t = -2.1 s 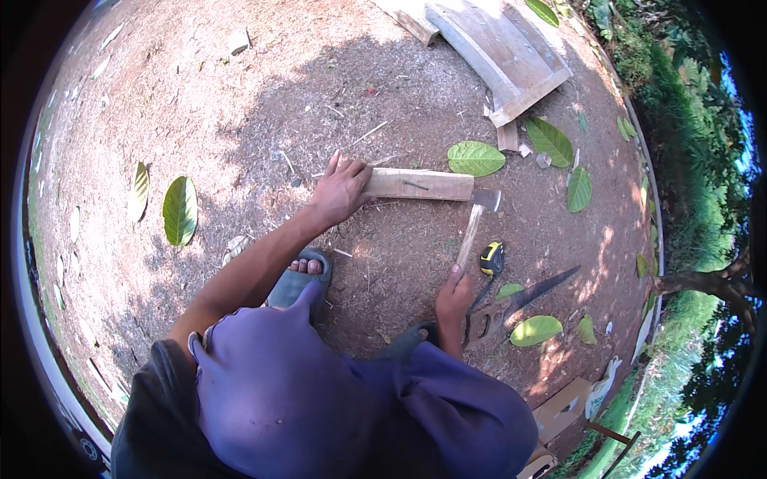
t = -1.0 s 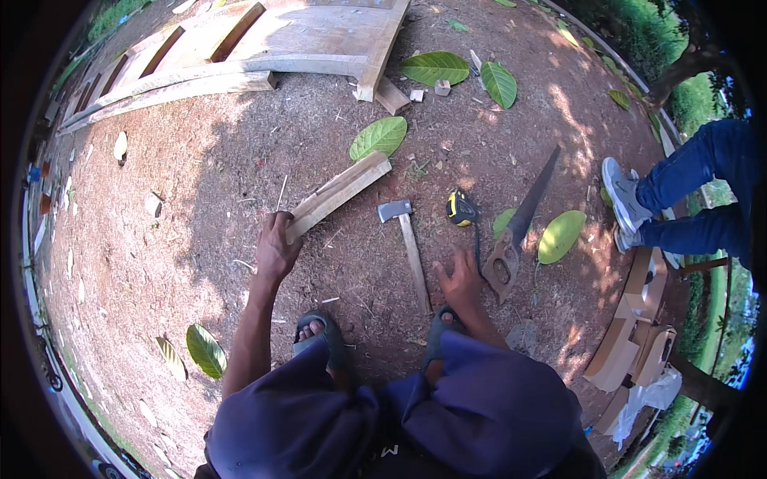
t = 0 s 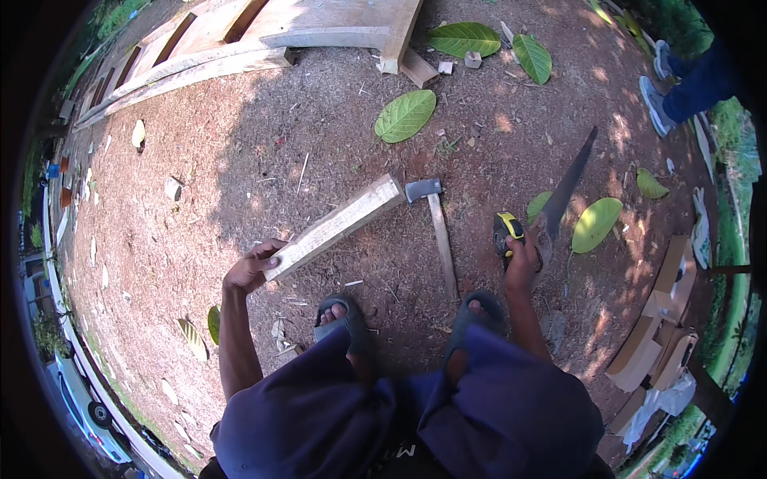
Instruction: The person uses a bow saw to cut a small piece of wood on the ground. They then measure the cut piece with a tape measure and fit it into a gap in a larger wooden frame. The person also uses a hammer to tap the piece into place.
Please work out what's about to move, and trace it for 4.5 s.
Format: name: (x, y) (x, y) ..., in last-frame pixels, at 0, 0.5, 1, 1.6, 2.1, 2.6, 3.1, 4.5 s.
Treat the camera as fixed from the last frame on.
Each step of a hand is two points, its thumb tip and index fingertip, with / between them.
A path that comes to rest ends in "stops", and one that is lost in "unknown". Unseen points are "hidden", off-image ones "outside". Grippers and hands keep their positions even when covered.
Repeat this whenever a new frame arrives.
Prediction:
yellow and black tape measure: (508, 232) (452, 262) (407, 297) (466, 231) (454, 232) (442, 239) (440, 239) (481, 196)
left hand: (279, 258)/(288, 246) (246, 227)/(250, 233) (397, 290)/(393, 294) (278, 225)/(278, 233) (281, 228)/(276, 237) (283, 235)/(265, 229) (386, 240)/(371, 214) (340, 247)/(339, 211)
right hand: (510, 236)/(512, 222) (454, 255)/(446, 244) (406, 304)/(402, 279) (459, 228)/(464, 216) (446, 232)/(451, 217) (435, 239)/(439, 223) (433, 240)/(438, 227) (458, 202)/(479, 172)

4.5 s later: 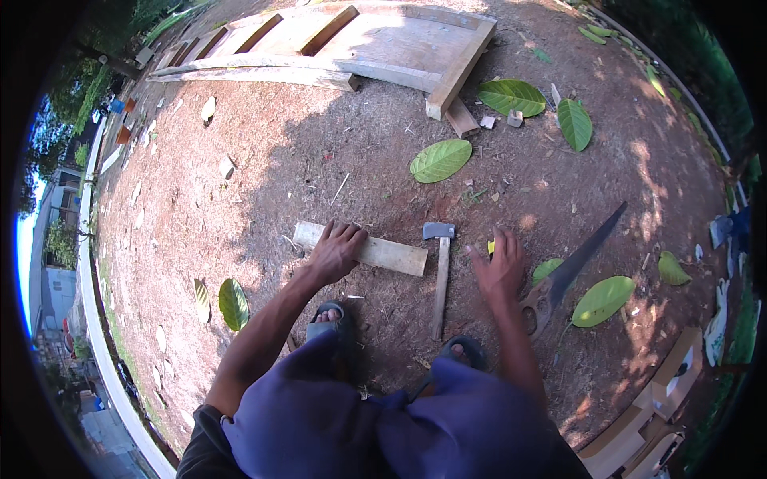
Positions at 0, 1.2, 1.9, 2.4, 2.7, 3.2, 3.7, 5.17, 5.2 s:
short wooden block: (362, 249) (394, 109) (399, 118) (393, 120) (397, 118) (402, 132) (408, 138) (413, 145) (413, 145)
long wooden beam: (234, 74) (234, 74) (234, 74) (234, 74) (234, 74) (260, 68) (257, 74) (258, 80) (259, 80)
left hand: (357, 263)/(365, 231) (389, 119)/(394, 100) (392, 122)/(403, 102) (388, 122)/(399, 104) (391, 117)/(396, 98) (336, 80)/(344, 75) (337, 111)/(341, 94) (341, 120)/(342, 105) (341, 120)/(343, 105)
right hand: (472, 250)/(498, 227) (431, 130)/(440, 108) (434, 139)/(457, 134) (436, 131)/(452, 143) (451, 127)/(449, 134) (453, 128)/(454, 140) (457, 129)/(459, 142) (460, 143)/(463, 149) (460, 143)/(463, 149)

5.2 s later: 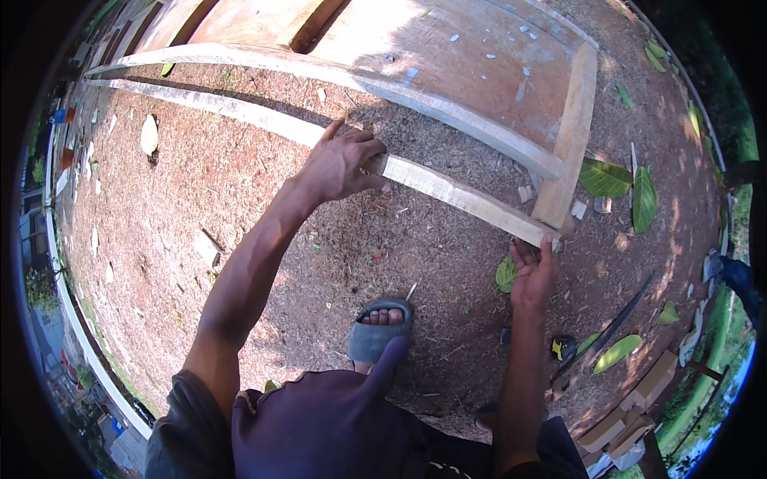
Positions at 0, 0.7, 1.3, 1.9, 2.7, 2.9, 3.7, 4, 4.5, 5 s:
left hand: (387, 187)/(381, 153) (381, 179)/(388, 152) (384, 175)/(388, 145) (388, 158)/(384, 149) (392, 155)/(385, 151) (395, 153)/(391, 148) (391, 173)/(393, 140) (389, 180)/(384, 144) (380, 179)/(382, 145) (378, 181)/(379, 149)
right hand: (548, 238)/(541, 230) (545, 234)/(539, 225) (545, 231)/(545, 221) (543, 234)/(541, 226) (549, 231)/(549, 224) (550, 232)/(551, 224) (542, 231)/(540, 223) (544, 228)/(541, 221) (535, 223)/(535, 217) (542, 218)/(531, 215)

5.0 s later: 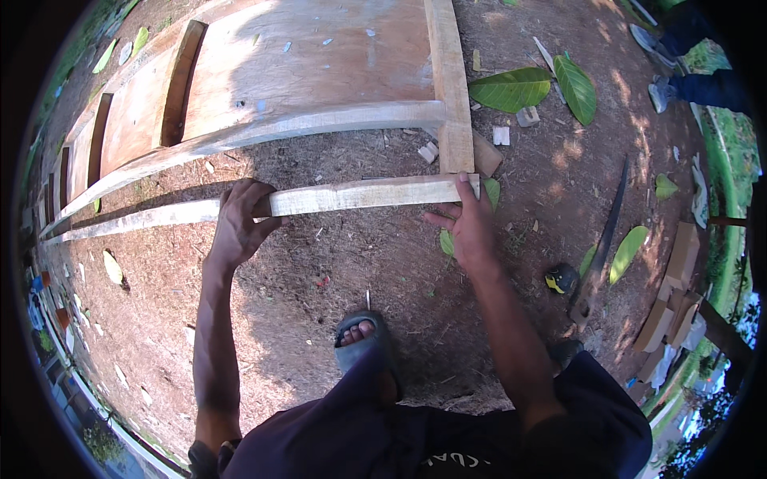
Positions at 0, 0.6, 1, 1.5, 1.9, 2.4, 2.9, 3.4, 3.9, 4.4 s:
long wooden beam: (132, 222) (126, 222) (118, 228) (114, 232) (114, 232) (129, 220) (134, 217) stops
left hand: (286, 223)/(273, 194) (294, 220)/(285, 193) (297, 211)/(290, 182) (297, 216)/(271, 174) (268, 211)/(277, 216) (268, 201)/(289, 196) (276, 195)/(293, 195) (273, 196)/(288, 197) (274, 196)/(286, 197) (273, 196)/(279, 198)
right hand: (461, 174)/(455, 173) (479, 166)/(470, 169) (481, 164)/(472, 165) (481, 163)/(473, 160) (478, 164)/(469, 164) (475, 164)/(463, 166) (468, 166)/(457, 167) (462, 167)/(456, 164) stops

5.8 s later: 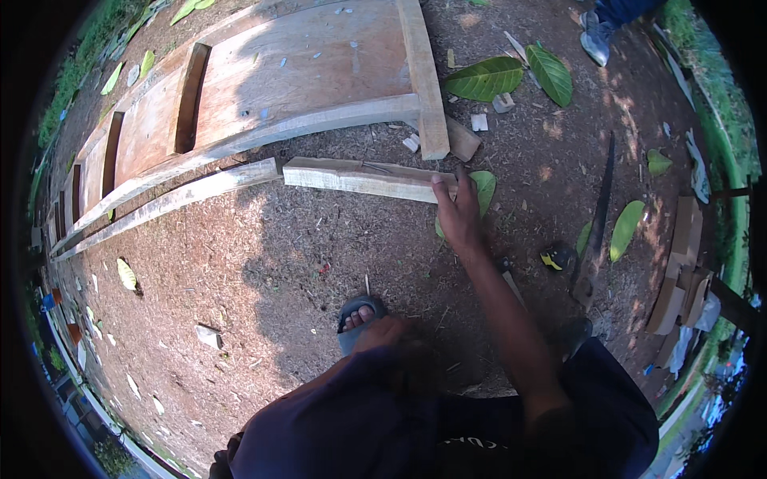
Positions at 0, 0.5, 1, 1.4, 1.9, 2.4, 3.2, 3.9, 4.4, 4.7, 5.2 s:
short wooden block: (372, 180) (370, 193) (370, 193) (370, 193) (370, 193) (370, 193) (370, 193) (370, 193) (364, 203) (367, 210) (357, 175)
yellow and black tape measure: (557, 256) (557, 254) (531, 256) (423, 276) (418, 307) (409, 334) (411, 260) (412, 286) stops
left hand: (411, 347)/(406, 331) (403, 350)/(401, 337) (465, 264)/(458, 248) (424, 269)/(416, 265) (294, 242)/(289, 243) (136, 131)/(138, 127) (321, 142)/(304, 119) (355, 182)/(333, 146) (379, 222)/(358, 184) (378, 232)/(360, 199) (365, 191)/(368, 159)
right hand: (437, 177)/(460, 165) (555, 259)/(567, 237) (515, 273)/(538, 242) (411, 296)/(420, 252) (419, 328)/(408, 283) (410, 348)/(398, 316) (400, 243)/(399, 236) (397, 281)/(405, 265) (401, 281)/(407, 266) stops

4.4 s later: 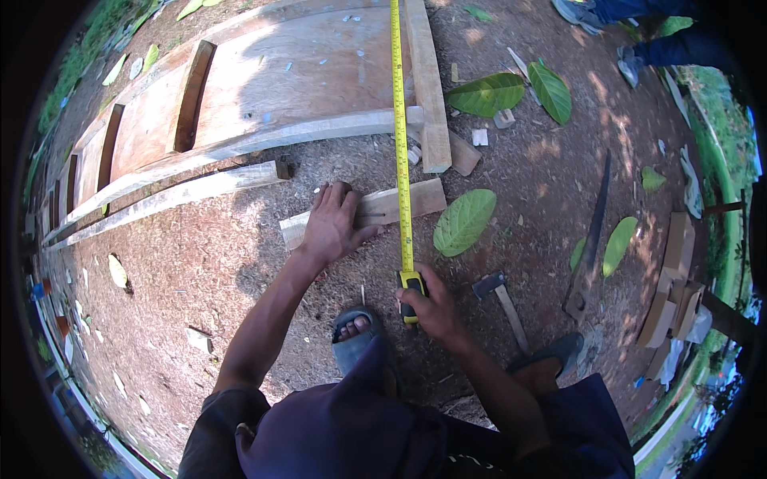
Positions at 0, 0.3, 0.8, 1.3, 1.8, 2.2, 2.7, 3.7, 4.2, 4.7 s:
short wooden block: (363, 212) (365, 220) (358, 183) (359, 198) (360, 250) (358, 249) (354, 250) (350, 261) stops
yellow and black tape measure: (411, 296) (414, 296) (413, 298) (419, 294) (425, 289) (473, 269) (553, 269) (555, 267) (573, 277) (479, 266)
left hand: (377, 231)/(357, 193) (375, 242)/(359, 208) (365, 200)/(370, 169) (364, 217)/(371, 183) (389, 260)/(374, 217) (380, 267)/(360, 234) (275, 251)/(267, 248) (289, 277)/(282, 278) (397, 362)/(400, 336) (458, 266)/(464, 261)
right hand: (398, 292)/(404, 276) (400, 291)/(406, 276) (401, 293)/(406, 273) (405, 290)/(410, 275) (412, 293)/(440, 247) (460, 278)/(492, 243) (539, 266)/(555, 252) (543, 269)/(565, 251) (569, 290)/(572, 256) (476, 286)/(456, 242)

